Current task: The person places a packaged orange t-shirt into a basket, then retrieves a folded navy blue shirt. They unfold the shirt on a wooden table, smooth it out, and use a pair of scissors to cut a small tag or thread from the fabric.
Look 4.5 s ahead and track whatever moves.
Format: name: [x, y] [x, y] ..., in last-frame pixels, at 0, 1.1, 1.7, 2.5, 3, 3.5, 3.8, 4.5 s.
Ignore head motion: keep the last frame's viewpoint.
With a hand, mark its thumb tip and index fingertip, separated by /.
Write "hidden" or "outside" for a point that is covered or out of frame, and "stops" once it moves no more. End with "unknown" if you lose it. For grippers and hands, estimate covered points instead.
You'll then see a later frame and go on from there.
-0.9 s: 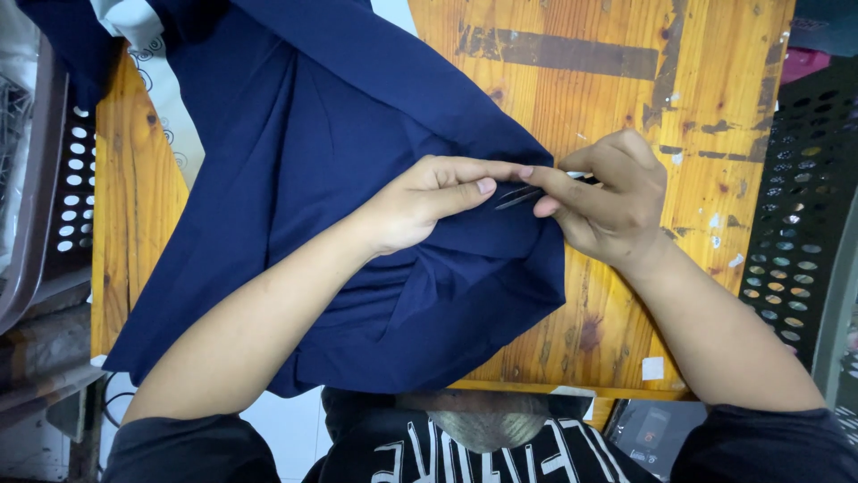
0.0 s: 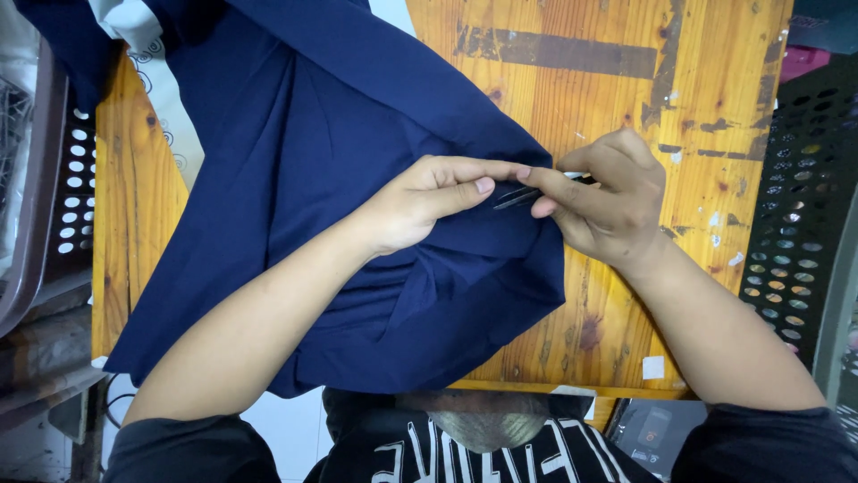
left hand: [494, 178]/[526, 164] [492, 177]/[528, 164] [494, 177]/[530, 163] [493, 175]/[529, 158] [495, 176]/[528, 159] [487, 188]/[513, 152] [484, 187]/[512, 158] [492, 189]/[526, 160]
right hand: [533, 207]/[524, 174] [529, 205]/[524, 175] [525, 206]/[522, 179] [527, 204]/[519, 176] [526, 204]/[518, 177] [550, 190]/[540, 164] [537, 197]/[526, 173] [534, 201]/[521, 181]

